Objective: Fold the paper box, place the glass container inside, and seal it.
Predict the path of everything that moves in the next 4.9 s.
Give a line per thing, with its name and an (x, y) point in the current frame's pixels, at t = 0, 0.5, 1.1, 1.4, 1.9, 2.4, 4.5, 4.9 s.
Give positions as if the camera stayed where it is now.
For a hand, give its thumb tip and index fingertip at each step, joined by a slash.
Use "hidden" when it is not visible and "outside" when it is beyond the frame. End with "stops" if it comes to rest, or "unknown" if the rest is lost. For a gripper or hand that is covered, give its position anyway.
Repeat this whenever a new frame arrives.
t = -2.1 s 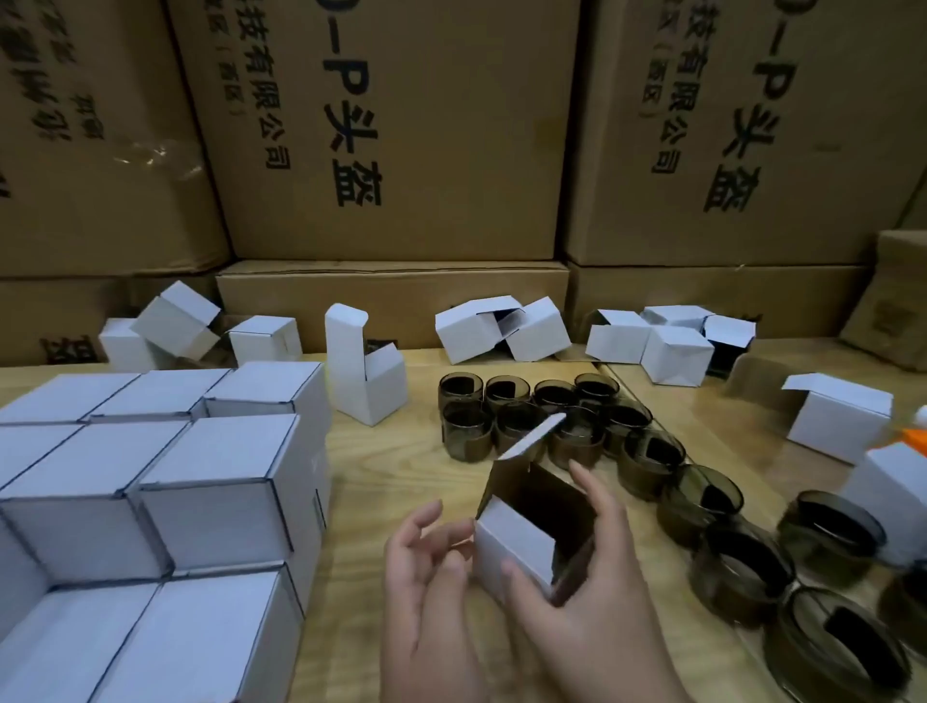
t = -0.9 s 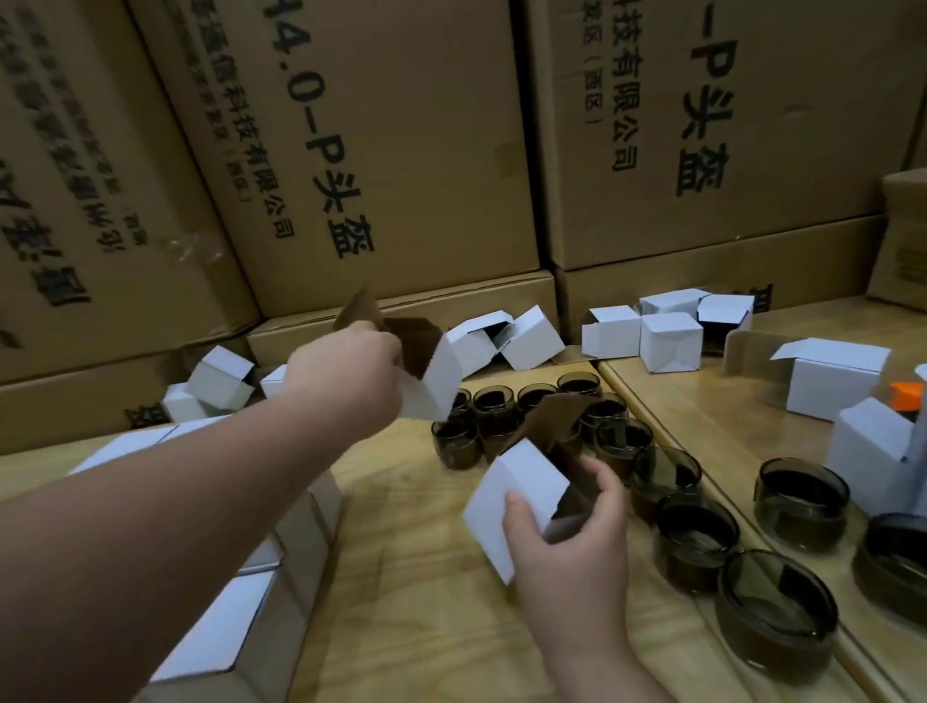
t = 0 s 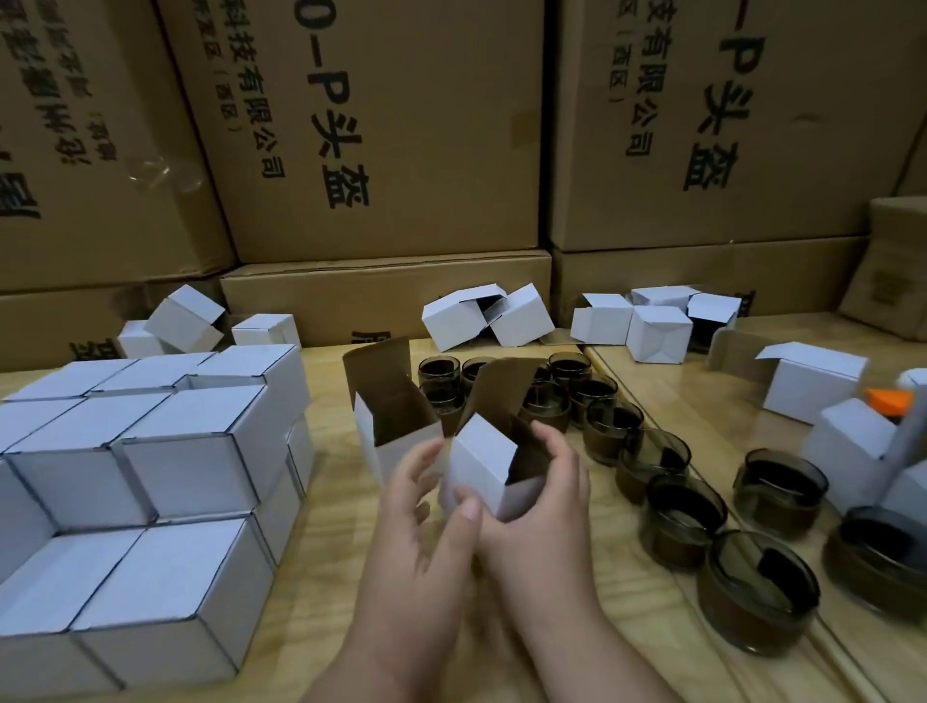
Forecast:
white paper box: (495, 461) (460, 493) (476, 497) (467, 500) (470, 500) (472, 499) (467, 506) (473, 495)
smoked glass cup with brown sleeve: (682, 519) (682, 519) (682, 519) (682, 519) (682, 519) hidden hidden (504, 445)
left hand: (485, 505)/(462, 439) (481, 502)/(419, 431) (483, 505)/(416, 436) (480, 502)/(413, 436) (487, 503)/(425, 439) (487, 503)/(428, 439) (484, 504)/(460, 453) (486, 491)/(453, 444)
right hand: (457, 495)/(527, 422) (486, 497)/(488, 420) (550, 473)/(497, 467) (562, 463)/(508, 491) (586, 439)/(576, 450) (567, 443)/(565, 444) unknown

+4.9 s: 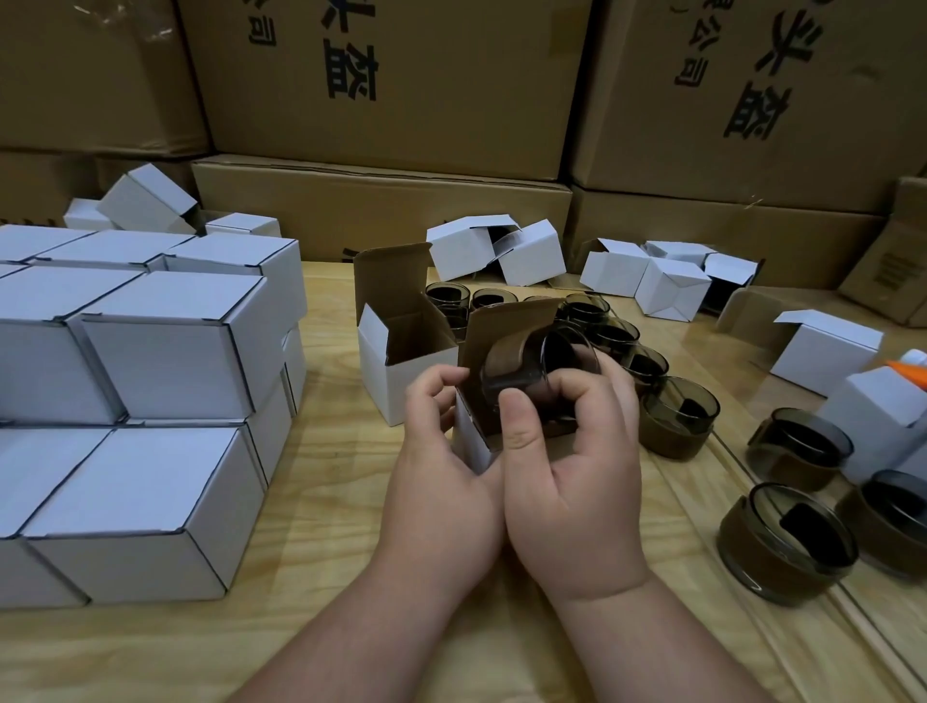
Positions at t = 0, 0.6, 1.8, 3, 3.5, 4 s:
smoked glass cup with brown sleeve: (536, 374) (539, 384) (500, 416) hidden hidden hidden
left hand: (517, 420)/(481, 367) (508, 424)/(477, 369) (515, 432)/(483, 372) (497, 414)/(494, 389) (507, 414)/(506, 357) (534, 419)/(516, 381)
right hand: (523, 397)/(534, 393) (515, 399)/(535, 397) (518, 408)/(514, 420) (552, 402)/(552, 379) (549, 399)/(555, 370) (552, 408)/(556, 368)

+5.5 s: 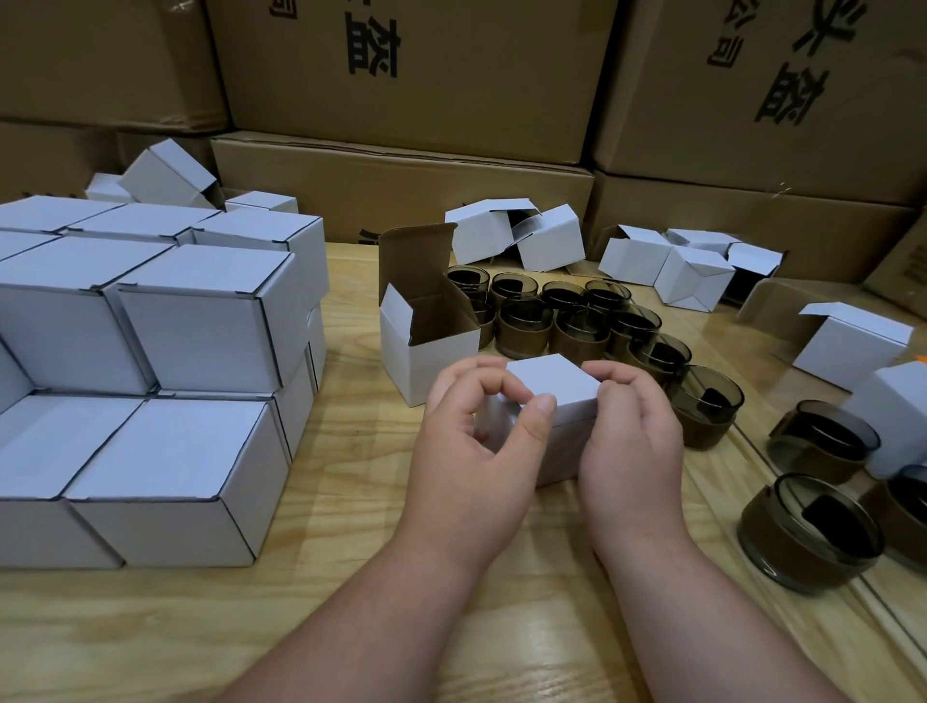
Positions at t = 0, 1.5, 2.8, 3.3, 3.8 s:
white paper box: (547, 413) (526, 408) (530, 424) hidden hidden
left hand: (547, 401)/(537, 399) (537, 411)/(507, 357) (494, 413)/(512, 366) unknown
right hand: (614, 395)/(583, 372) (580, 370)/(580, 364) (507, 453)/(534, 350) unknown

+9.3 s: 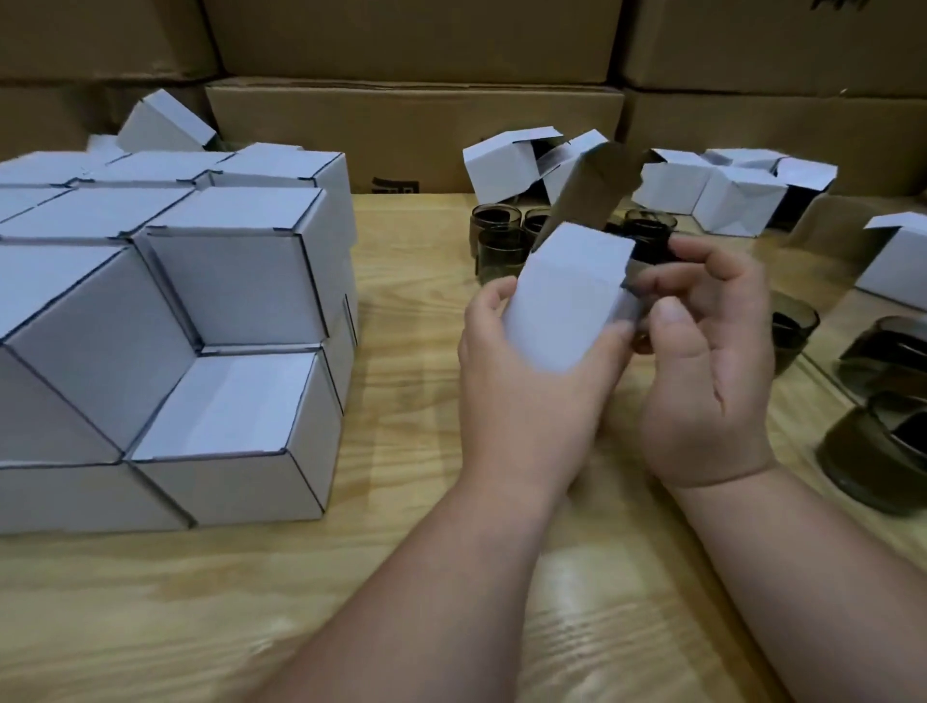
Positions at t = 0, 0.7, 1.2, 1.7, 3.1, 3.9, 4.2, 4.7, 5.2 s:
white paper box: (572, 297) (602, 313) (594, 334) (592, 344) (569, 326) (567, 325) (550, 321) (565, 311) (573, 334)
smoked glass cup with brown sleeve: (785, 330) (785, 330) (785, 330) (785, 330) hidden (683, 317) (662, 325) (730, 247) (620, 277)
left hand: (646, 330)/(538, 277) (638, 325)/(538, 250) (621, 335)/(571, 273) (640, 359)/(569, 257) (607, 345)/(520, 269) (604, 340)/(512, 270) (591, 338)/(501, 270) (601, 351)/(528, 260) (609, 355)/(553, 279)
right hand: (664, 301)/(670, 247) (662, 279)/(682, 252) (619, 293)/(648, 279) (623, 301)/(626, 288) (670, 297)/(707, 239) (655, 315)/(664, 285) (624, 335)/(642, 329) (675, 277)/(694, 282) (598, 304)/(612, 309)

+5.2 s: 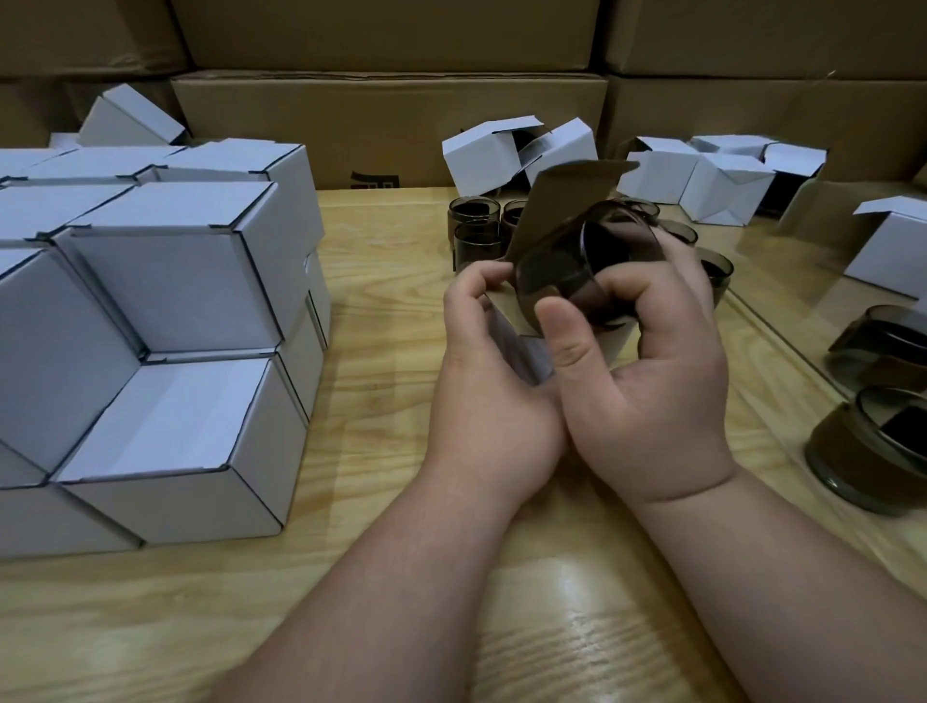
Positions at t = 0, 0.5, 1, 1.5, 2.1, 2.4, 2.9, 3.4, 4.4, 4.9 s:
white paper box: (543, 330) (549, 335) (549, 333) (551, 329) (559, 322) (560, 323) (566, 331) (582, 350) (592, 356) (599, 357)
smoked glass cup with brown sleeve: (587, 268) (603, 282) (575, 306) (562, 313) (562, 313) hidden hidden hidden hidden hidden
left hand: (582, 351)/(519, 272) (594, 364)/(526, 278) (595, 358)/(528, 273) (594, 359)/(507, 253) (573, 363)/(487, 236) (584, 351)/(566, 262) (611, 351)/(605, 288) (617, 377)/(617, 325) (630, 369)/(620, 327) (586, 318)/(613, 319)
right hand: (564, 298)/(582, 302) (577, 282)/(593, 312) (574, 297)/(574, 348) (576, 306)/(572, 290) (605, 289)/(584, 269) (614, 288)/(570, 303) (637, 286)/(591, 323) (667, 286)/(696, 274) (667, 237)/(601, 269) (634, 287)/(604, 287)

